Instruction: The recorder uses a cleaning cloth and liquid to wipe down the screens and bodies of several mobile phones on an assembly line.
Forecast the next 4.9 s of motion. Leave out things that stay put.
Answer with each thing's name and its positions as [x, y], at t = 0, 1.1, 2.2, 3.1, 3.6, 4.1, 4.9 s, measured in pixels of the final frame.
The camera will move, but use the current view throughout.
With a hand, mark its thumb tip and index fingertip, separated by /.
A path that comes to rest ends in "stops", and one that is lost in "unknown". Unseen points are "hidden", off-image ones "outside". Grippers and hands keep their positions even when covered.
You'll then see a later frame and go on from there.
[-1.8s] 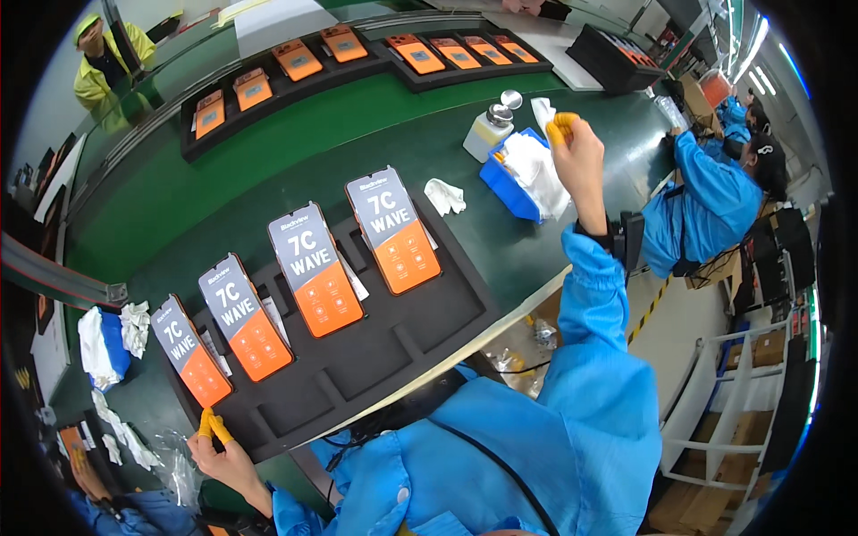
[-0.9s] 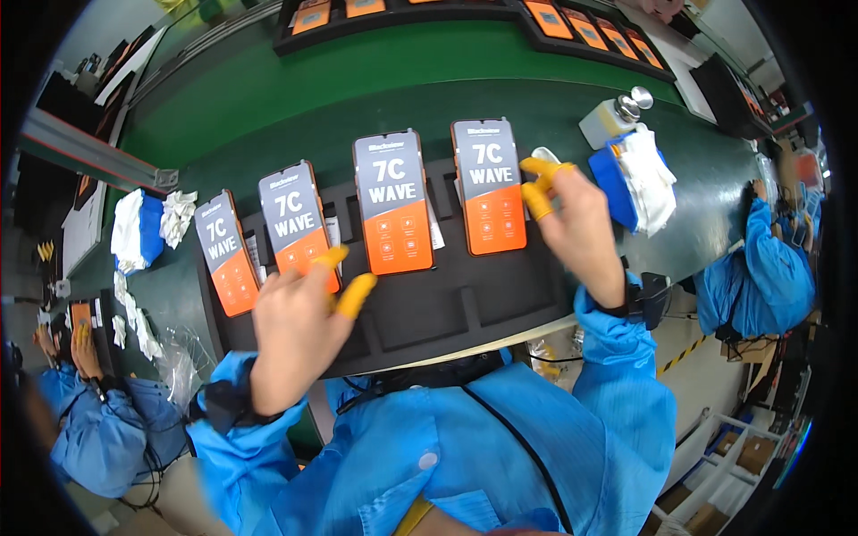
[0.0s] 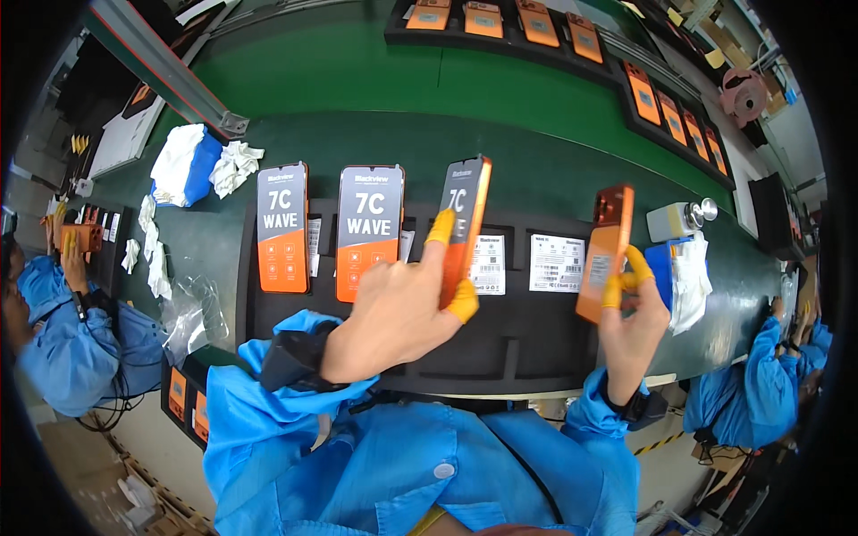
orange smartphone: [283, 228] [283, 230] [299, 235] [291, 235] [296, 233] [285, 231] [281, 229]
orange smartphone: [370, 230] [370, 230] [373, 227] [339, 238] [339, 238] [339, 238] [370, 227]
orange smartphone: [463, 230] [410, 250] stops
orange smartphone: [605, 255] [560, 241] stops
clear plastic protective films: hidden hidden hidden hidden [303, 230] [397, 186] [357, 220]
left hand: [461, 288]/[435, 223] [274, 273]/[262, 259] [268, 266]/[263, 241] [287, 306]/[276, 291] [311, 292]/[292, 277] [292, 297]/[279, 276] [376, 313]/[375, 296]
right hand: [604, 282]/[622, 255] [559, 251]/[560, 229] [407, 257]/[408, 237] [307, 267]/[308, 260] [322, 244]/[323, 248] [411, 205]/[411, 180] [386, 230]/[383, 242]

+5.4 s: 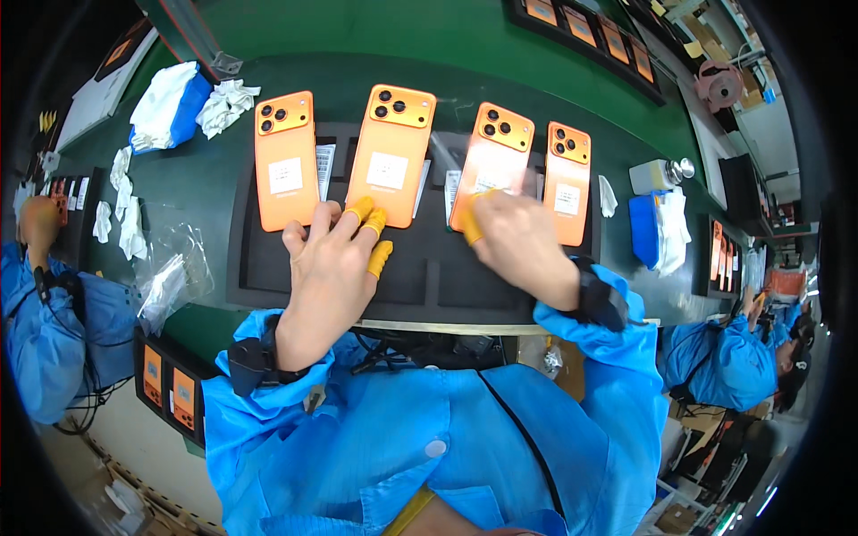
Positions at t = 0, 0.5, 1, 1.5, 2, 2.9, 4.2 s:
clear plastic protective films: [453, 154] [441, 161] [606, 118] [546, 177] [551, 172] [552, 174] [657, 381]
left hand: [377, 253]/[375, 226] [382, 253]/[405, 225] [429, 259]/[437, 244] [466, 248]/[467, 235] [483, 264]/[497, 255] [480, 264]/[492, 256] [498, 254]/[515, 226]
right hand: [482, 230]/[490, 215] [455, 226]/[457, 212] [622, 134]/[612, 130] [522, 242]/[533, 226] [548, 230]/[547, 222] [542, 233]/[544, 227] [624, 389]/[639, 384]

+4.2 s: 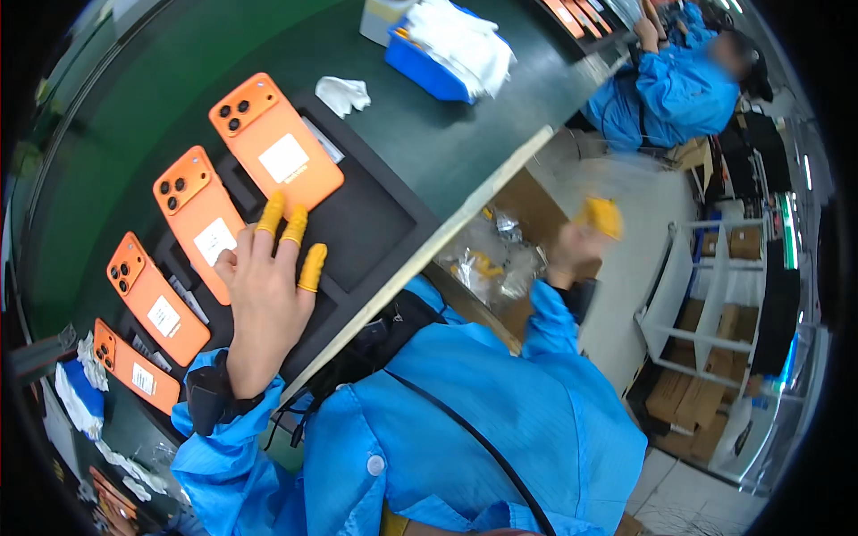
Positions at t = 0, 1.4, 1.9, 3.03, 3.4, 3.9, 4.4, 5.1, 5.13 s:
orange smartphone: [276, 145] [280, 176] stops
white cleaning cloth: hidden [451, 27] [469, 35] [333, 75] [332, 72] [449, 26] [298, 214] [246, 195] [244, 196]
left hand: [311, 255]/[296, 221] [312, 279]/[299, 248] [276, 222]/[249, 197] [269, 269]/[220, 220] [399, 326]/[382, 276] [376, 333]/[370, 296] [226, 205]/[222, 170] [244, 215]/[235, 197] [241, 215]/[233, 197]
right hand: [583, 214]/[595, 199] [471, 23]/[471, 11] [490, 26]/[486, 16] [343, 57]/[317, 62] [336, 60]/[324, 54] [417, 54]/[425, 34] [305, 184]/[293, 180] [243, 185]/[232, 172] [242, 188]/[230, 172]

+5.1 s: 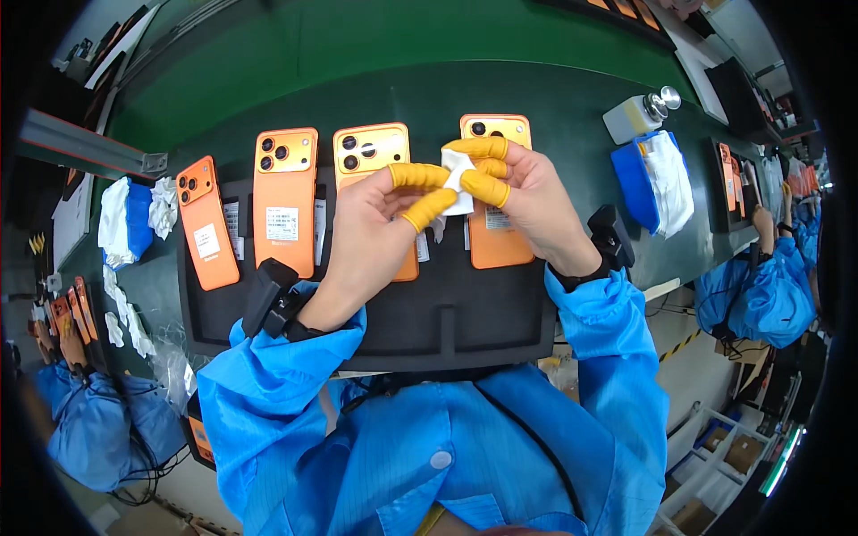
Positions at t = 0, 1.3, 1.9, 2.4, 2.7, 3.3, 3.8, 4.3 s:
white cleaning cloth: [456, 184] [423, 178] [474, 187] [453, 200] [465, 201] [643, 87] [644, 90] [582, 85]
left hand: [446, 198]/[443, 175] [347, 148]/[392, 132] [389, 155]/[443, 157] [427, 175]/[459, 165] [446, 193]/[458, 163] [470, 274]/[452, 206] [469, 279]/[453, 205] [477, 274]/[458, 206]
right hand: [463, 178]/[451, 152] [509, 139]/[449, 142] [477, 197]/[466, 172] [461, 204]/[470, 170] [477, 199]/[467, 179] [658, 111]/[657, 92] [661, 112]/[657, 95] [610, 112]/[606, 91]

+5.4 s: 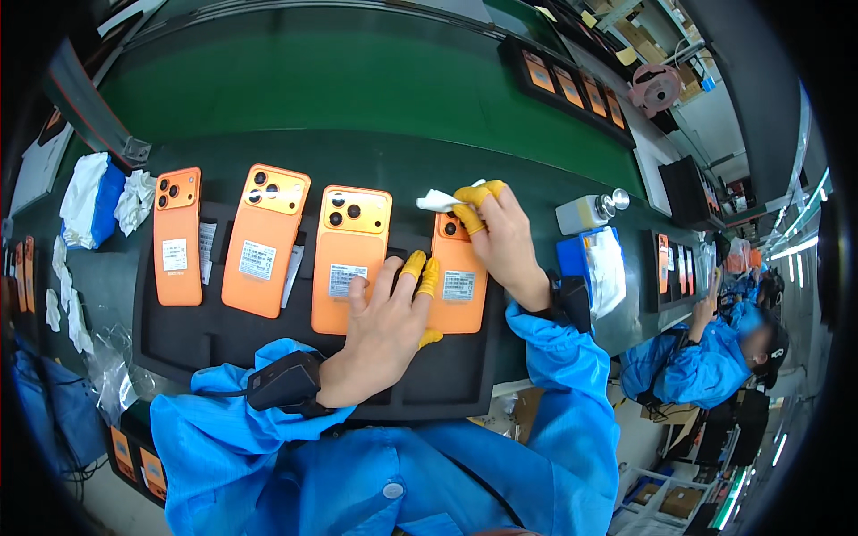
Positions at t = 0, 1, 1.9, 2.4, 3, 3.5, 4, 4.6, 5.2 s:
white cleaning cloth: [440, 201] [427, 195] [452, 232] [450, 221] [441, 204] [457, 236] [428, 327] [419, 318] [408, 214]
left hand: [423, 331]/[420, 289] [425, 332]/[419, 290] [425, 332]/[418, 290] [424, 333]/[417, 293] [423, 331]/[418, 285] [419, 331]/[406, 288] [409, 329]/[400, 287] [402, 329]/[405, 276] [373, 420]/[370, 401]
right hand: [462, 214]/[465, 203] [445, 220]/[452, 207] [472, 240]/[472, 225] [471, 235]/[470, 219] [466, 224]/[465, 203] [478, 243]/[475, 228] [453, 321]/[452, 311] [443, 317]/[441, 309] [431, 234]/[426, 218]

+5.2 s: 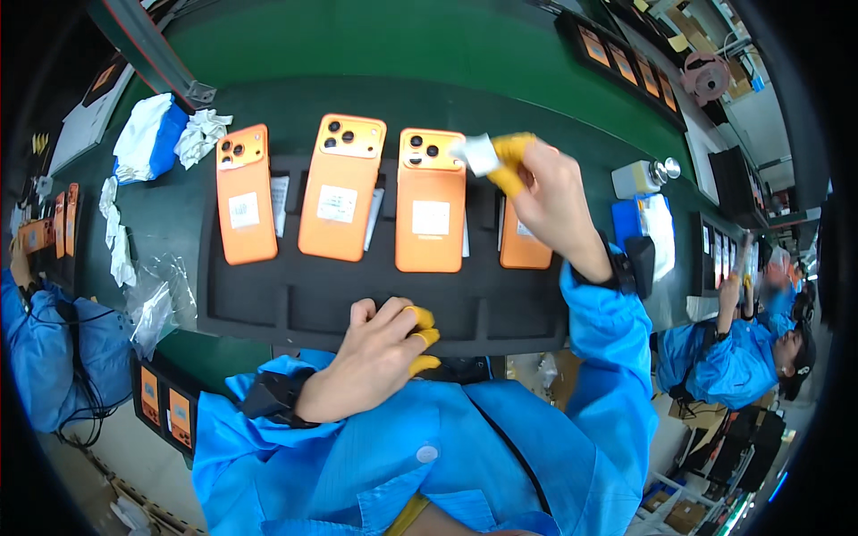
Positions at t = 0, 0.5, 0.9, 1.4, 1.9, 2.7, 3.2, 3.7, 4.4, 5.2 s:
white cleaning cloth: [477, 154] [412, 156] [409, 132] [423, 172] [409, 159] [429, 138] [435, 170] [414, 152] [435, 170] [395, 279]
left hand: [423, 360]/[423, 340] [423, 327]/[419, 312] [421, 334]/[417, 322] [422, 332]/[420, 318] [419, 334]/[415, 322] [418, 324]/[413, 310] [420, 326]/[414, 313] [423, 326]/[417, 311] [423, 322]/[415, 311] [400, 318]/[392, 304]
right hand: [498, 174]/[495, 158] [447, 171]/[432, 156] [446, 155]/[429, 136] [455, 176]/[442, 156] [447, 171]/[431, 152] [452, 154]/[448, 140] [462, 174]/[451, 157] [442, 168]/[434, 154] [456, 184]/[451, 171] [432, 283]/[421, 279]

